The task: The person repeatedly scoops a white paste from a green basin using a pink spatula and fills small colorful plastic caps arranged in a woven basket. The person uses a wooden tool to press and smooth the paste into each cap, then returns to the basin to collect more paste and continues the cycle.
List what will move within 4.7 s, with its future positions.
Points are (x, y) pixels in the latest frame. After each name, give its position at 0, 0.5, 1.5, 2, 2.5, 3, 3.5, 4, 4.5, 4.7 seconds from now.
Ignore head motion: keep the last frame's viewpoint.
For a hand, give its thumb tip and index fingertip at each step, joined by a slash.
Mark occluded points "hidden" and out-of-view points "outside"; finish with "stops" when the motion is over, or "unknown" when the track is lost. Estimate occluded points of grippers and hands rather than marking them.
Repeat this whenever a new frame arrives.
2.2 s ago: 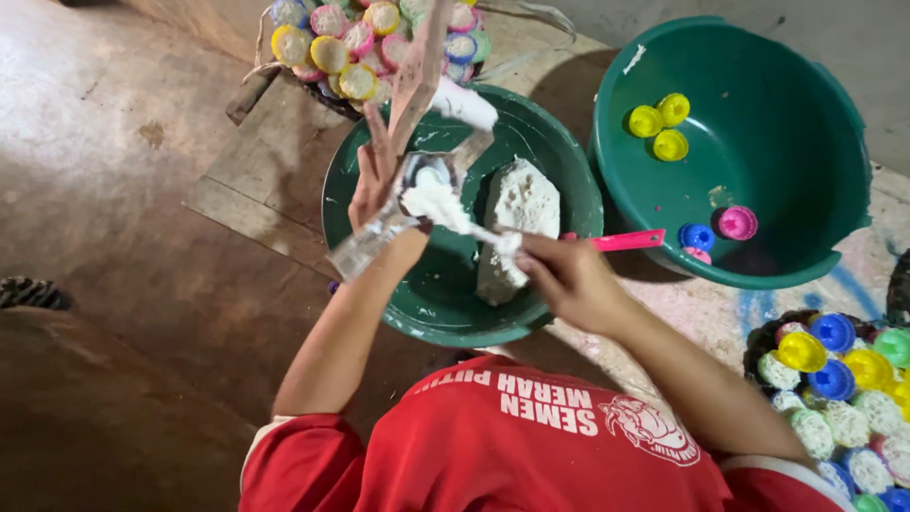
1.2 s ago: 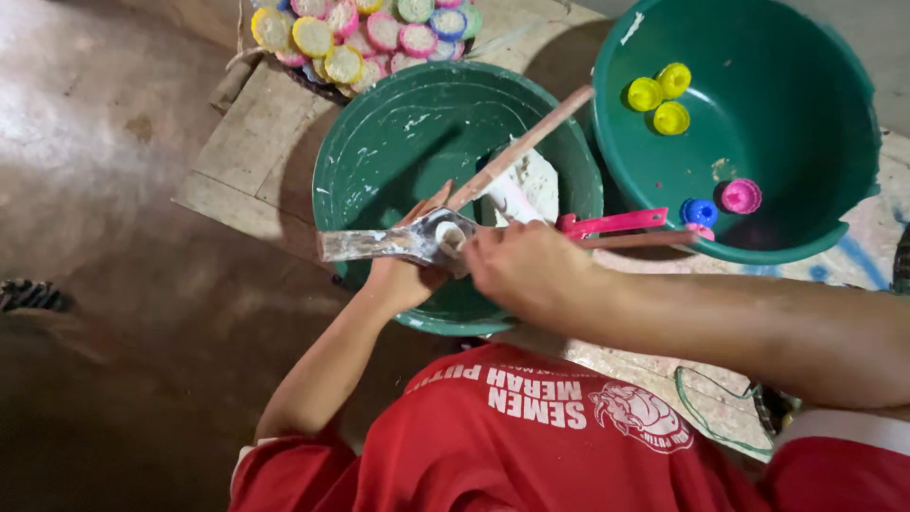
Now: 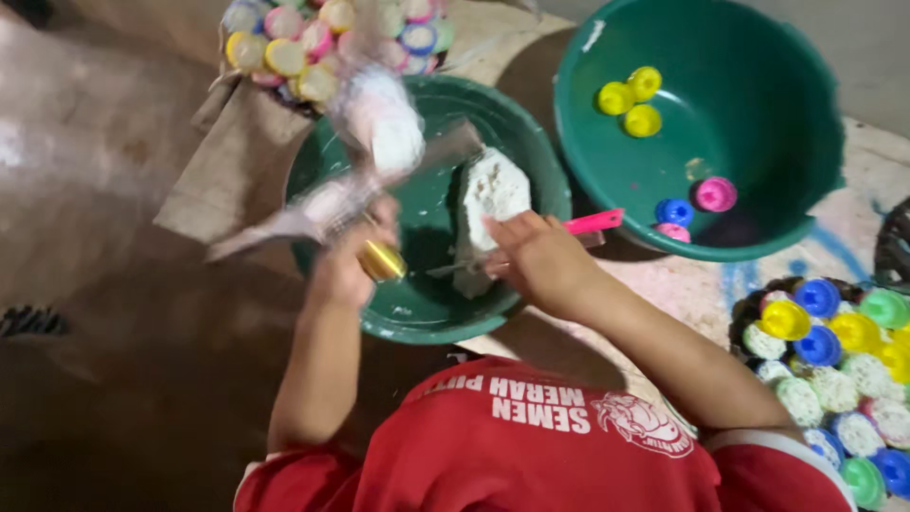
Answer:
wooden dough press with brass cylinder: (355, 178) (678, 351) outside (899, 482) (894, 466) outside outside outside outside outside
left hand: (377, 227)/(381, 214) (646, 358)/(668, 351) (902, 347)/outside (867, 360)/(880, 377) (874, 349)/(885, 370) (907, 351)/outside (815, 442)/(825, 451) outside outside outside
right hand: (505, 255)/(493, 207) (830, 418)/(841, 325) outside outside outside outside outside outside outside outside

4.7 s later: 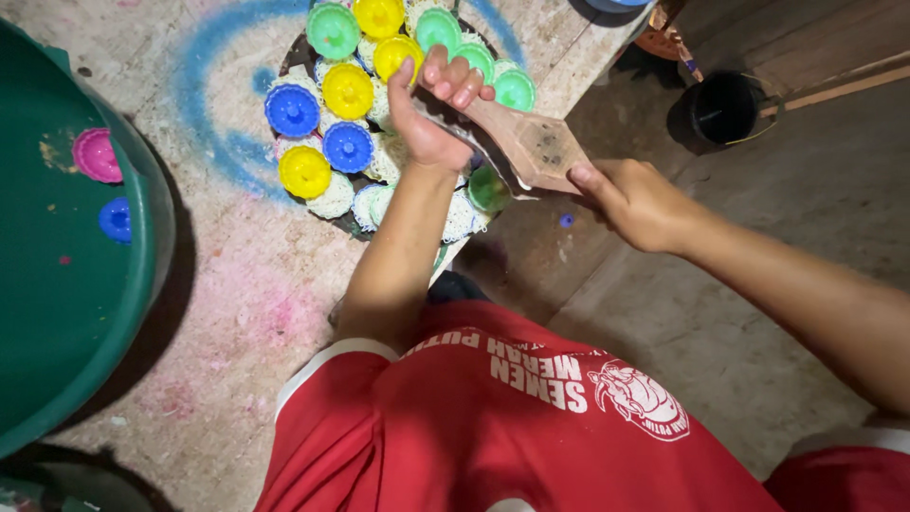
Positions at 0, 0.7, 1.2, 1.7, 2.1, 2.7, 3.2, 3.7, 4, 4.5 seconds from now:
wooden dough press with brass cylinder: (523, 145) (516, 136) (521, 139) (539, 133) (577, 110) (651, 174) (677, 187) (669, 188) (669, 189) (661, 188)
left hand: (405, 57)/(428, 82) (403, 35)/(423, 66) (416, 37)/(433, 65) (449, 90)/(489, 109) (459, 201)/(475, 163) (471, 234)/(469, 232) (459, 224)/(458, 220) (459, 240)/(462, 232) (459, 234)/(454, 229) (471, 262)/(456, 229)
right hand: (579, 166)/(586, 201) (566, 158)/(573, 183) (576, 155)/(589, 190) (596, 161)/(600, 203) (627, 159)/(608, 199) (678, 237)/(621, 206) (701, 253)/(630, 229) (691, 252)/(619, 225) (691, 256)/(628, 226) (682, 254)/(621, 225)

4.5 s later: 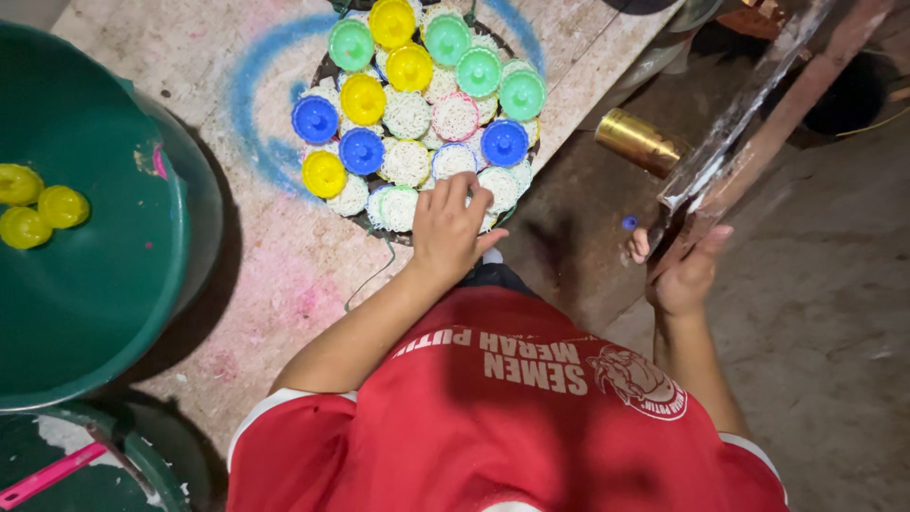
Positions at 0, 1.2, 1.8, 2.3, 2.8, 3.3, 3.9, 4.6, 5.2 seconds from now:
wooden dough press with brass cylinder: (714, 159) (706, 154) (394, 332) outside outside outside outside outside outside
wooden-handled scraper knife: (125, 464) (125, 464) (125, 464) (125, 464) (81, 471) (62, 475) (11, 431) outside outside
left hand: (502, 237)/(486, 202) (472, 203)/(470, 196) (422, 351)/(453, 318) outside outside outside outside outside outside
right hand: (735, 232)/(668, 202) (727, 227)/(657, 206) (503, 332)/(503, 273) outside outside outside outside outside outside

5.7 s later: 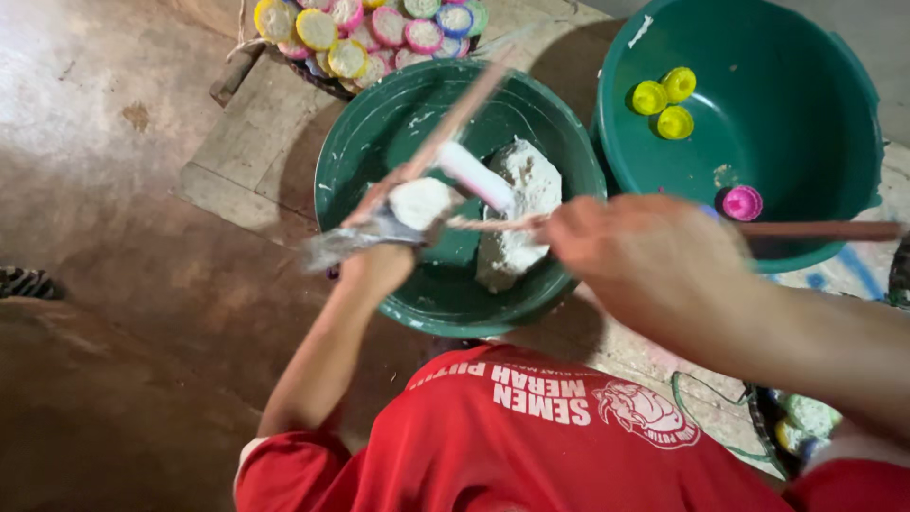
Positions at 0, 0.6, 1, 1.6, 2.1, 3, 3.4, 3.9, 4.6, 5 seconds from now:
wooden dough press with brass cylinder: (409, 206) (442, 226) (468, 247) (439, 219) (404, 193) (406, 153) (335, 130) (640, 311) (828, 456) (902, 505)
wooden-handled scraper knife: (668, 228) (695, 199) (626, 245) (643, 243) (632, 236) (513, 246) (579, 232) (599, 252) stops
left hand: (446, 230)/(444, 192) (471, 241)/(467, 215) (488, 271)/(482, 212) (464, 261)/(461, 188) (436, 209)/(424, 159) (433, 174)/(419, 130) (384, 169)/(370, 142) (597, 351)/(620, 294) (812, 498)/(811, 480) (887, 342)/outside
right hand: (585, 253)/(567, 230) (649, 236)/(618, 212) (550, 268)/(539, 249) (564, 264)/(547, 236) (556, 245)/(542, 218) (505, 253)/(494, 226) (558, 243)/(545, 210) (812, 309)/(752, 199) outside outside

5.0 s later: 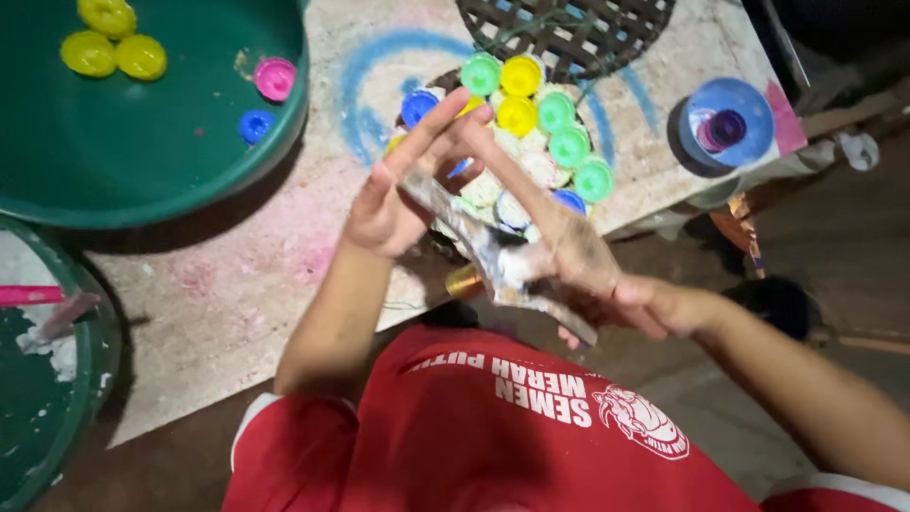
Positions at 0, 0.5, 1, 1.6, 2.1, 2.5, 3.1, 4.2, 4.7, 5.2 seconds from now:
wooden dough press with brass cylinder: (529, 253) (565, 199) (621, 154) (510, 236) (625, 137) (564, 172) (527, 190) (480, 170) (478, 159) (490, 143)
woven basket of blue, yellow and green caps: (505, 159) (505, 159) (500, 183) (496, 190) (509, 199) (518, 207) stops
left hand: (373, 167)/(465, 81) (426, 121)/(458, 80) (427, 207)/(410, 156) (415, 169)/(449, 129) (458, 219)/(465, 180) (465, 175)/(471, 129) (411, 132)/(427, 105) (372, 96)/(391, 101) (366, 79)/(390, 82) (377, 62)/(411, 76)
right hand: (623, 273)/(545, 286) (661, 248)/(583, 237) (691, 229)/(596, 200) (598, 250)/(548, 270) (715, 193)/(590, 204) (659, 207)/(561, 222) (608, 200)/(574, 229) (540, 186)/(546, 226) (538, 177)/(550, 225) (550, 168)/(554, 207)

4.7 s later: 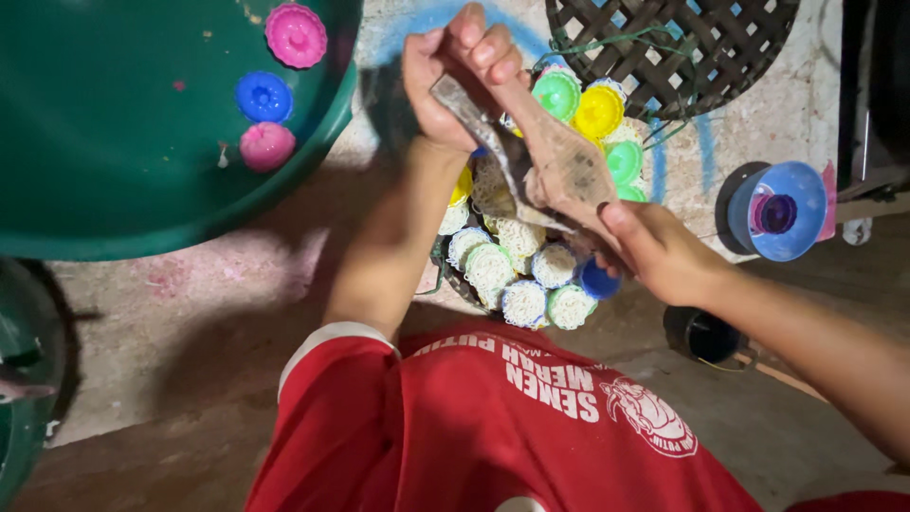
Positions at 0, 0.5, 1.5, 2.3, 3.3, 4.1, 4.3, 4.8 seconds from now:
wooden dough press with brass cylinder: (543, 164) (560, 146) (605, 151) (563, 130) (582, 104) (705, 37) (729, 64) outside
left hand: (428, 20)/(462, 36) outside/(487, 32) (475, 3)/(539, 16) outside/(469, 30) outside (504, 135)/(546, 64) (507, 168)/(552, 113) outside
right hand: (607, 203)/(593, 249) (626, 199)/(603, 230) (667, 179)/(635, 231) (619, 161)/(618, 201) (642, 135)/(643, 177) (745, 115)/(705, 153) (752, 152)/(717, 164) outside

